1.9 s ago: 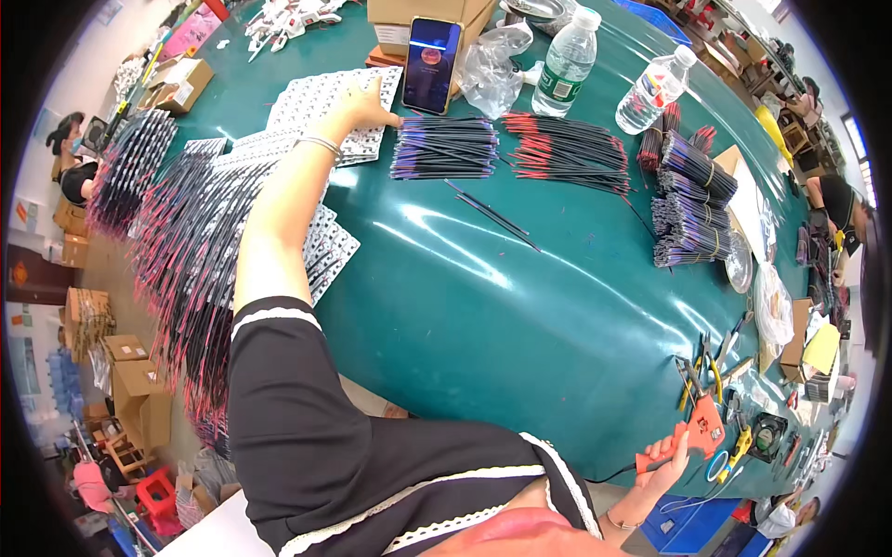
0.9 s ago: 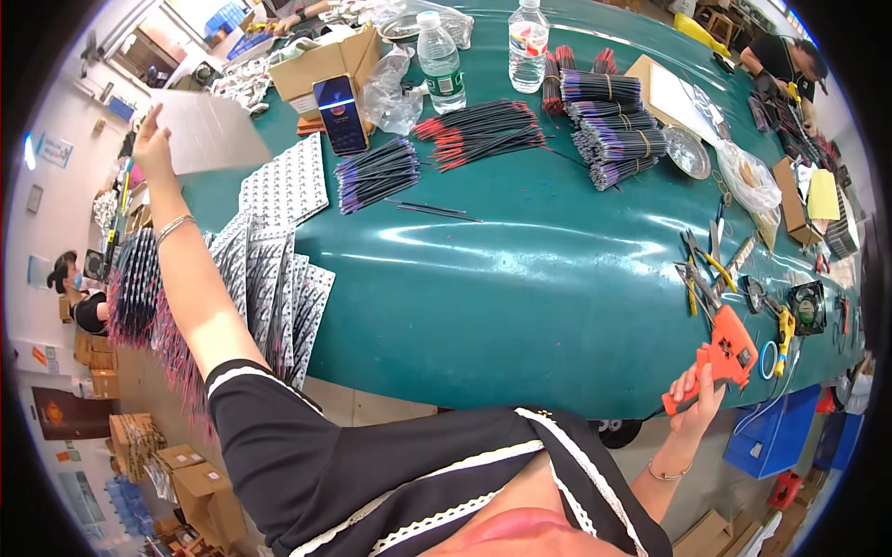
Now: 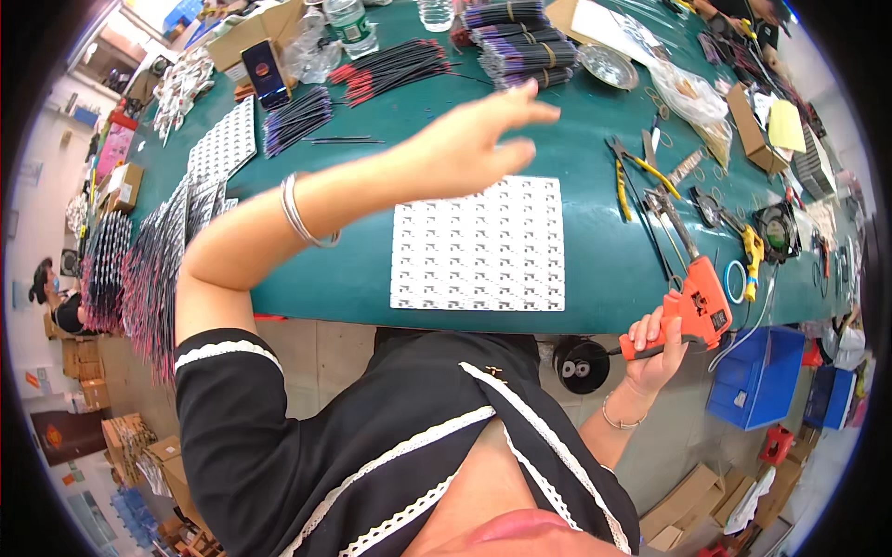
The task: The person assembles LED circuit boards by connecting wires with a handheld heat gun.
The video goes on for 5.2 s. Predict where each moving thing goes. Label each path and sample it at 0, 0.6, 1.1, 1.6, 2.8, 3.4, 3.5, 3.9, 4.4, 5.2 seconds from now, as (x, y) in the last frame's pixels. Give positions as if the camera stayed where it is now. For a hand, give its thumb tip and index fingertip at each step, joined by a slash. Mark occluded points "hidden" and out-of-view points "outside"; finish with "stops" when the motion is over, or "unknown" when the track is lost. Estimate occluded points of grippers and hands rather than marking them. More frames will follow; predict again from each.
white LED circuit board panel: (478, 245) (478, 202) stops
orange soldering gun: (700, 306) (680, 267) (685, 262) (681, 250) (618, 250) (629, 227) (632, 229) (584, 262) (534, 312) (520, 314)
bundle of black wires with red tips: (400, 79) (400, 79) (407, 86) (402, 92) (334, 218) (368, 228) (363, 221) (358, 250) (374, 278) (377, 282)
left hand: (509, 158)/(543, 121) (474, 266)/(485, 216) (413, 92)/(417, 77) (413, 93)/(418, 83) (358, 194)/(360, 187) (389, 220)/(392, 216) (383, 219)/(387, 210) (380, 247)/(382, 239) (396, 276)/(395, 274) (401, 278)/(396, 274)
right hand: (679, 317)/(671, 293) (663, 285)/(649, 260) (670, 278)/(657, 255) (666, 270)/(653, 247) (608, 263)/(595, 244) (615, 244)/(603, 224) (613, 247)/(603, 225) (558, 288)/(558, 261) (517, 344)/(513, 333) (502, 348)/(504, 341)

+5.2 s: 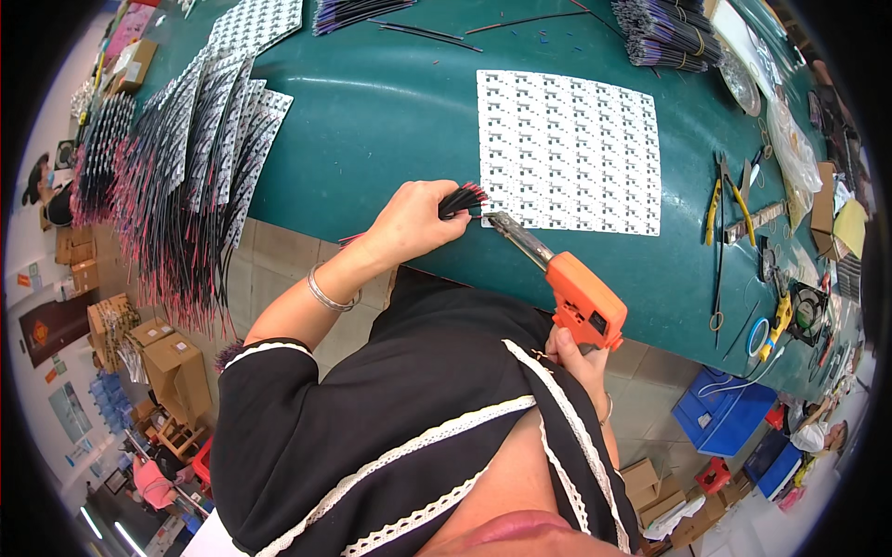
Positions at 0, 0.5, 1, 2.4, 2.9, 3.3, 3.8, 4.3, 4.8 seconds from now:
orange soldering gun: (585, 299) (592, 300) (589, 299) (602, 282) (592, 282) (585, 283) (591, 284) (588, 287) (604, 281)
bundle of black wires with red tips: (432, 213) (432, 212) (435, 206) (423, 181) (425, 198) (425, 198) (426, 200) (426, 199) (423, 190)
left hand: (462, 215)/(454, 206) (462, 215)/(454, 208) (464, 215)/(455, 211) (456, 181)/(455, 165) (461, 201)/(449, 187) (462, 202)/(451, 190) (464, 202)/(455, 190) (464, 203)/(456, 193) (462, 194)/(460, 181)
right hand: (559, 331)/(558, 320) (566, 331)/(562, 318) (564, 329)/(562, 320) (575, 313)/(569, 289) (566, 314)/(564, 296) (557, 316)/(557, 303) (565, 316)/(561, 313) (563, 319)/(560, 314) (576, 310)/(570, 288)

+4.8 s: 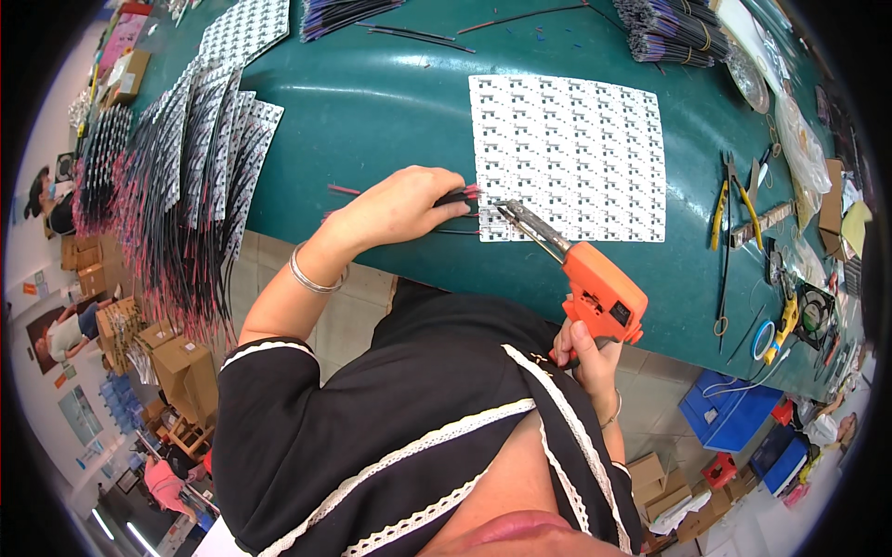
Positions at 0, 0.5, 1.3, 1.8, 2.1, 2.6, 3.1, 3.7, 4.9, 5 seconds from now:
orange soldering gun: (604, 291) (604, 277) (602, 275) (607, 266) (639, 212) (667, 213) (682, 229) (664, 224) (587, 279) (585, 278)
bundle of black wires with red tips: (418, 201) (419, 175) (418, 182) (418, 174) (456, 165) (564, 202) (576, 193) (513, 188) (417, 203) (418, 203)
left hand: (458, 203)/(456, 190) (453, 173)/(448, 154) (453, 185)/(448, 171) (458, 171)/(458, 167) (496, 170)/(502, 147) (576, 233)/(572, 206) (578, 214)/(582, 192) (547, 205)/(552, 185) (460, 198)/(455, 186) (460, 198)/(455, 186)
right hand: (575, 321)/(569, 297) (573, 309)/(571, 284) (574, 306)/(569, 306) (572, 298)/(571, 272) (563, 247)/(586, 218) (592, 224)/(612, 205) (621, 231)/(640, 213) (605, 234)/(613, 224) (559, 311)/(560, 293) (557, 311)/(558, 292)

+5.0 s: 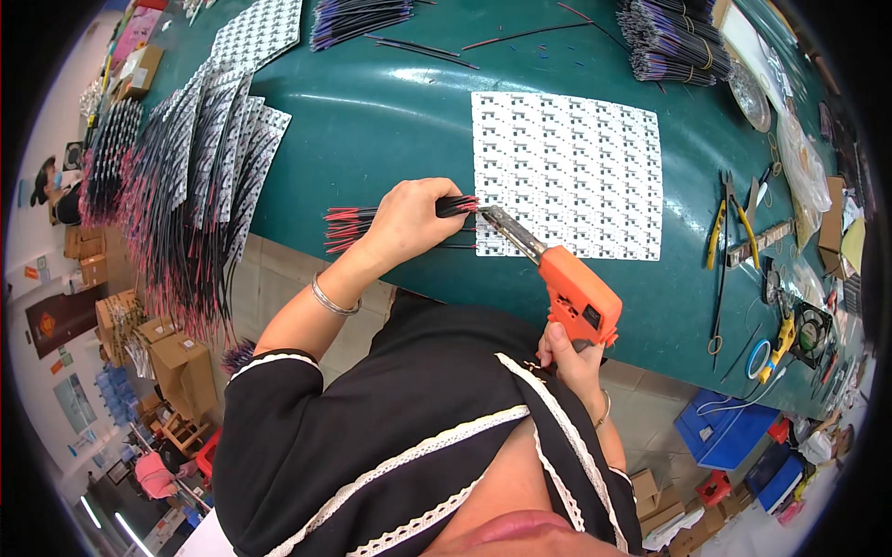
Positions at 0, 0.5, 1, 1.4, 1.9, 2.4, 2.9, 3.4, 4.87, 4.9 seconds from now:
orange soldering gun: (578, 294) (583, 297) (582, 297) (595, 298) (602, 281) (596, 278) (585, 279) (580, 277) (603, 266) (604, 264)
bundle of black wires with red tips: (417, 214) (416, 214) (417, 214) (418, 215) (417, 191) (419, 189) (415, 198) (416, 199) (416, 185) (416, 182)
left hand: (458, 211)/(454, 199) (458, 212)/(454, 200) (462, 213)/(457, 202) (461, 213)/(456, 201) (454, 188)/(451, 175) (456, 190)/(447, 180) (459, 193)/(450, 188) (458, 193)/(447, 189) (459, 186)/(456, 177) (457, 182)/(453, 173)
right hand: (549, 326)/(551, 307) (556, 328)/(556, 311) (555, 328)/(554, 320) (565, 326)/(559, 318) (571, 310)/(562, 293) (564, 309)/(560, 286) (556, 310)/(555, 293) (551, 311)/(551, 293) (572, 299)/(566, 274) (572, 297)/(566, 272)

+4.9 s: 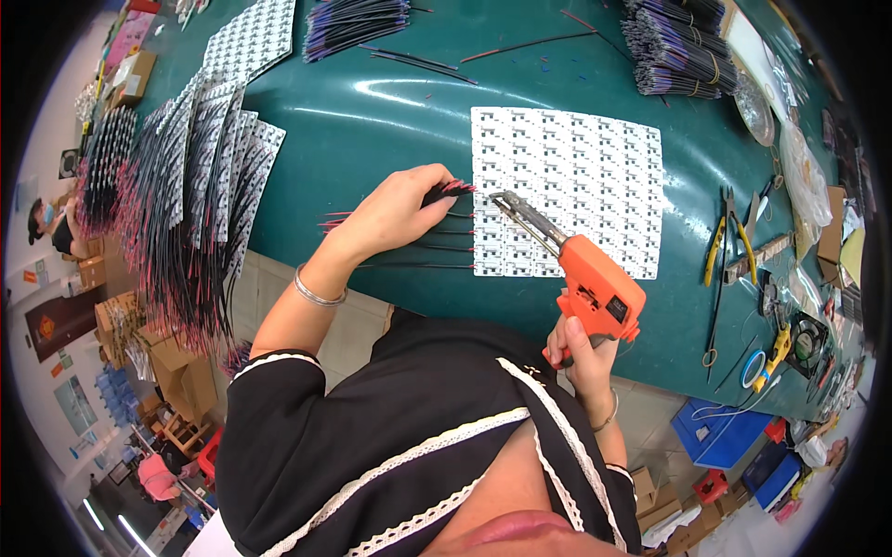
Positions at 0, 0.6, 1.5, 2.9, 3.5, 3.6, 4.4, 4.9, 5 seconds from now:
orange soldering gun: (601, 285) (596, 281) (589, 283) (608, 278) (631, 283) (632, 282) (623, 253) (590, 264) (587, 264)
bundle of black wires with red tips: (414, 202) (412, 195) (413, 201) (410, 195) (320, 98) (332, 96) (397, 136) (412, 185) (413, 185)
left hand: (454, 202)/(451, 191) (454, 194)/(447, 186) (455, 198)/(444, 190) (450, 190)/(442, 183) (325, 46)/(332, 39) (341, 48)/(345, 41) (433, 137)/(431, 120) (455, 184)/(438, 179) (455, 185)/(439, 179)
right hand: (568, 319)/(563, 292) (563, 313)/(560, 288) (557, 314)/(554, 298) (578, 309)/(571, 285) (599, 312)/(593, 287) (599, 311)/(592, 286) (584, 283)/(582, 266) (560, 295)/(555, 287) (558, 294)/(554, 287)

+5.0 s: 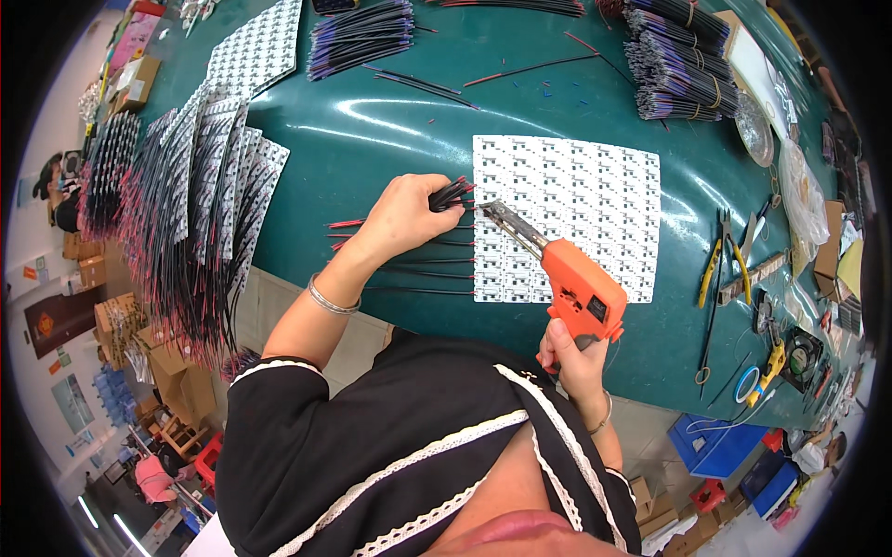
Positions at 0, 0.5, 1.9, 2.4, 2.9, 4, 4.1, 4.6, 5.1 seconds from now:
orange soldering gun: (583, 290) (578, 290) (733, 429) (767, 459) (799, 492) (588, 271) (586, 271) (583, 270) (590, 276)
bundle of black wires with red tips: (415, 209) (416, 209) (415, 187) (413, 188) (403, 172) (415, 197) stops
left hand: (456, 210)/(442, 203) (455, 211)/(443, 203) (453, 198)/(451, 181) (447, 183)/(444, 174) (439, 170)/(442, 154) (455, 195)/(442, 187) stops
right hand: (554, 319)/(550, 311) (551, 319)/(548, 318) (708, 431)/(721, 406) unknown

